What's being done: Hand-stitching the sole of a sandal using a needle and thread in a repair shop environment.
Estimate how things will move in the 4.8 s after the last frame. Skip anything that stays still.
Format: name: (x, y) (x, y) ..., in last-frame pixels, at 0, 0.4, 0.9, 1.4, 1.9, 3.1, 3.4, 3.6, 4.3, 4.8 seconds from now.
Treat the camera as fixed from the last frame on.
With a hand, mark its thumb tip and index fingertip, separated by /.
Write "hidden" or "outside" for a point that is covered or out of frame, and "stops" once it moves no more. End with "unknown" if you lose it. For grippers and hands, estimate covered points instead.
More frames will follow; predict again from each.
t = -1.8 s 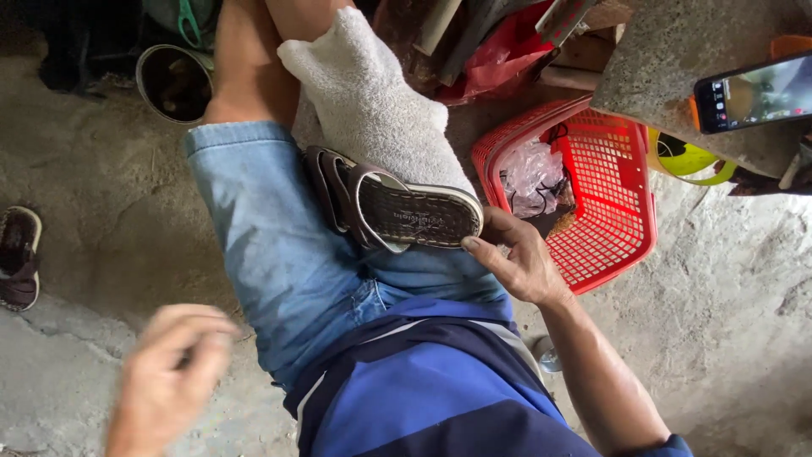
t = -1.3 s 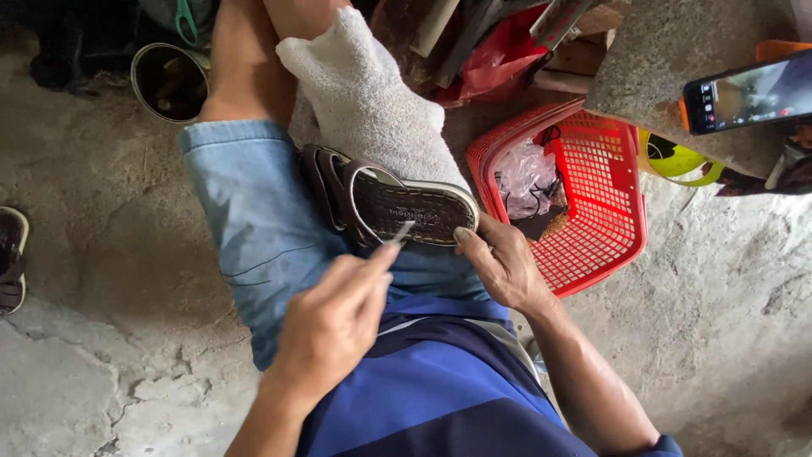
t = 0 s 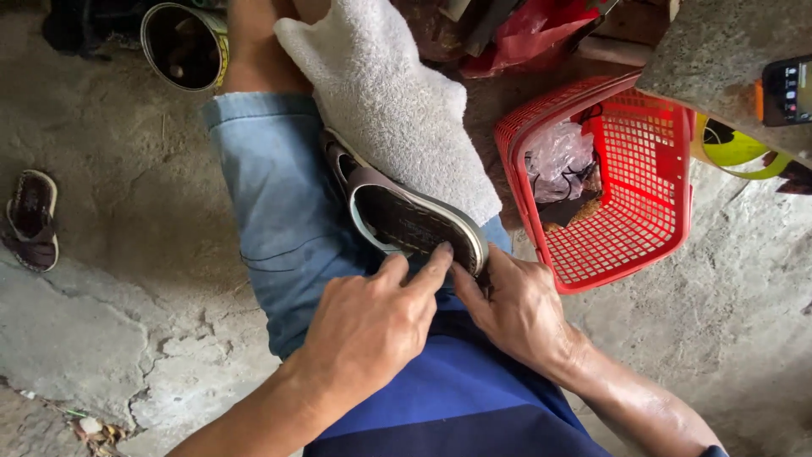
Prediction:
brown strapped sandal with white sole: (400, 213) (412, 214) (400, 202) (325, 222) (325, 221) (336, 213) (326, 222) (337, 216) (346, 225) (338, 226)
stitching awl: (431, 267) hidden hidden hidden hidden (336, 239) (316, 245) (303, 249) (267, 261) (299, 262)
left hand: (436, 292)/(449, 245) (434, 291)/(453, 239) (414, 278)/(431, 243) (353, 243)/(348, 237) (346, 244)/(349, 238) (326, 253)/(359, 244) (332, 258)/(344, 236) (332, 261)/(333, 258) (298, 255)/(257, 279) (306, 258)/(279, 287)
right hand: (458, 272)/(483, 275) (469, 270)/(494, 272) (458, 250)/(492, 256) (541, 142)/(550, 106) (433, 251)/(424, 250) (412, 238)/(402, 210) (415, 248)/(403, 209) (419, 254)/(402, 208) (394, 246)/(385, 218) (425, 311)/(400, 310)

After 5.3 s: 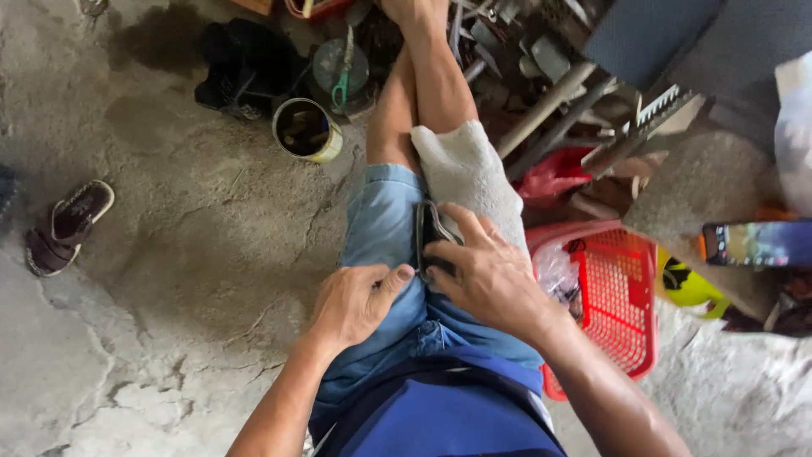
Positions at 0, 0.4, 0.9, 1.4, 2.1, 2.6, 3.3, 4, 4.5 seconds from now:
brown strapped sandal with white sole: (433, 239) (430, 242) (442, 248) (456, 244) (466, 241) (463, 242) (472, 253) (468, 254) (516, 267)
stitching awl: (396, 275) (379, 278) (418, 270) (453, 262) (470, 277) (466, 287) (462, 299) (461, 306) (495, 296)
stitching thread: hidden hidden hidden hidden hidden (357, 282) (425, 286) (525, 292) hidden
left hand: (407, 260)/(370, 307) (411, 266)/(399, 286) (427, 277)/(430, 280) (460, 264)/(452, 257) (484, 298)/(475, 312) (108, 310)/(111, 335) (472, 294)/(481, 292) (464, 301)/(479, 288) (486, 311)/(501, 299)
right hand: (435, 273)/(428, 253) (433, 263)/(434, 256) (447, 300)/(444, 242) (473, 300)/(483, 239) (489, 293)/(497, 226) (493, 294)/(500, 232) (496, 308)/(511, 269) (560, 279)/(552, 289) (565, 271)/(553, 267)

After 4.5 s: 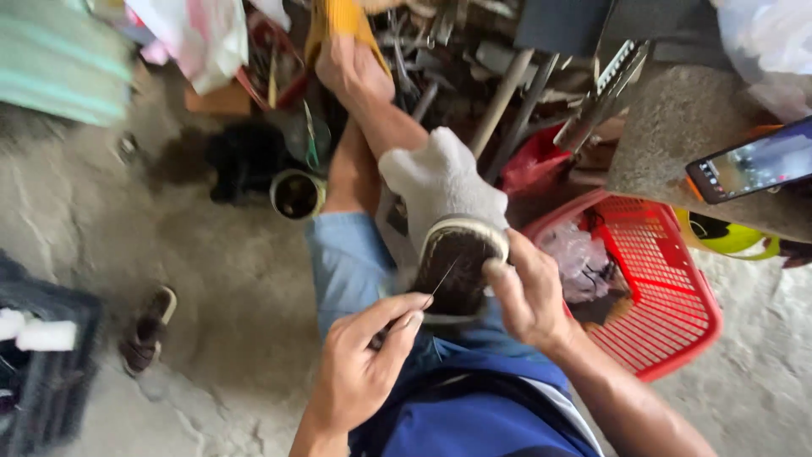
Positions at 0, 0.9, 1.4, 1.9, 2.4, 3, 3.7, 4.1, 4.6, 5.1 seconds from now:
brown strapped sandal with white sole: (454, 269) (436, 316) (471, 298) (473, 296) (473, 301) (479, 304) (475, 281) (472, 278) (433, 322) (431, 335)
stitching awl: (421, 302) (330, 307) (409, 274) (421, 266) (418, 267) hidden hidden hidden (398, 268) (395, 273)
left hand: (415, 318)/(429, 304) (348, 314)/(345, 289) (398, 313)/(404, 278) (409, 303)/(418, 268) (407, 302)/(416, 266) (410, 268)/(436, 250) (434, 264)/(450, 240) (430, 262)/(447, 238) (396, 267)/(412, 264) (390, 279)/(404, 268)
right hand: (495, 261)/(493, 259) (447, 264)/(424, 263) (462, 254)/(480, 273) (470, 259)/(493, 279) (463, 270)/(487, 286) (461, 304)/(472, 270) (469, 279)/(460, 249) (463, 274)/(454, 248) (425, 282)/(433, 258) (439, 265)/(438, 259)

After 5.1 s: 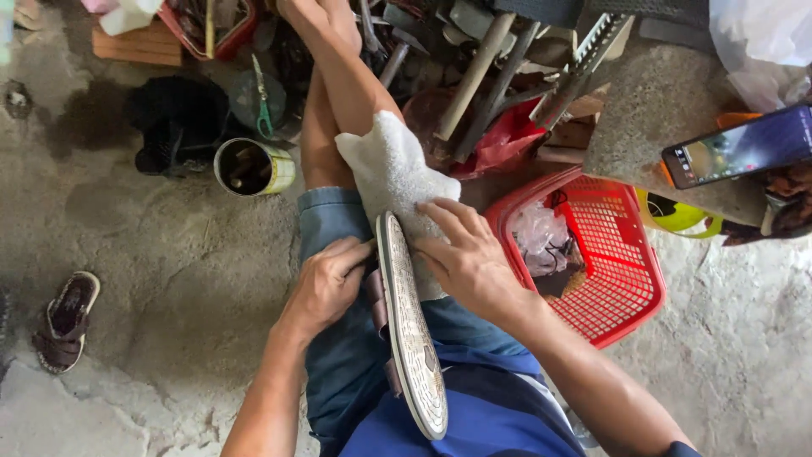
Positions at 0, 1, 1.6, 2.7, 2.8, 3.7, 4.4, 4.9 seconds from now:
brown strapped sandal with white sole: (409, 324) (418, 319) (418, 320) (431, 284) (426, 288) (396, 295) (402, 295) (397, 289)
stitching awl: (368, 258) hidden hidden hidden hidden (296, 275) (330, 246) (329, 241)
left hand: (363, 265)/(377, 252) (369, 257)/(395, 241) (371, 258)/(385, 252) (374, 254)/(352, 262) (376, 253)/(353, 260) (332, 276)/(296, 292) (332, 243)/(314, 284) (319, 238)/(313, 281)
right hand: (420, 252)/(419, 245) (426, 258)/(413, 246) (427, 252)/(418, 234) (414, 239)/(372, 217) (413, 244)/(373, 218) (396, 242)/(363, 216) (464, 335)/(455, 342) (375, 245)/(360, 222)

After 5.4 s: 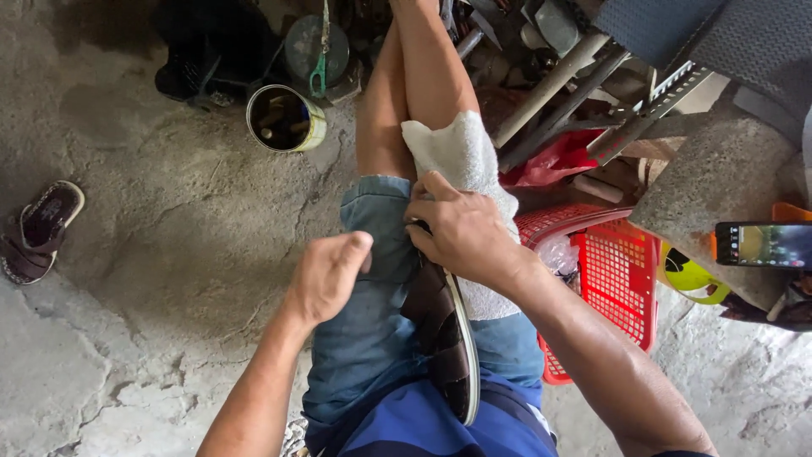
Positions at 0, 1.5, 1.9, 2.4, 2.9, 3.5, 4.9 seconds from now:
brown strapped sandal with white sole: (445, 317) (495, 313) (528, 324) (517, 324) (519, 335) (465, 330) (497, 318)
stitching awl: hidden (441, 261) (491, 261) (484, 268) (482, 265) (132, 365) (200, 347)
stitching thread: hidden hidden hidden (489, 263) (427, 281) (331, 309) hidden
left hand: (361, 234)/(366, 272) (432, 257)/(449, 232) (473, 260)/(497, 255) (491, 270)/(464, 290) (489, 264)/(489, 262) (191, 363)/(206, 386) (216, 336)/(214, 328)
right hand: (412, 234)/(411, 223) (520, 373)/(515, 313) (539, 403)/(556, 337) (519, 411)/(547, 353) (529, 423)/(549, 362) (484, 377)/(477, 332) (543, 386)/(531, 358)

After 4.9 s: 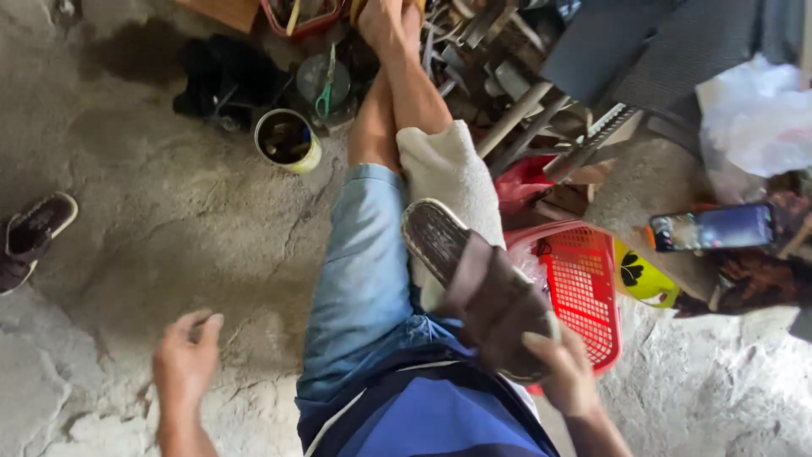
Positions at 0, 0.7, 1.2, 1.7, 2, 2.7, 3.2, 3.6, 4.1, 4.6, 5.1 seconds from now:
brown strapped sandal with white sole: (482, 289) (532, 402) outside (579, 321) (574, 311) (535, 266) (558, 275) (555, 279) (553, 280) (549, 315) (538, 282)
stitching awl: (197, 330) (325, 346) (378, 360) (380, 419) (281, 380) (497, 285) (522, 255) (523, 249) (516, 248) (484, 256) hidden
left hand: (215, 317)/(211, 315) (358, 353)/(375, 307) (425, 363)/(430, 318) (421, 413)/(429, 372) (303, 373)/(300, 346) (487, 311)/(500, 283) (501, 275)/(520, 254) (502, 272)/(520, 248) (498, 273)/(514, 247) (454, 278)/(482, 253) (474, 260)/(453, 274)
right hand: (527, 339)/(515, 323) outside/(669, 380) unknown

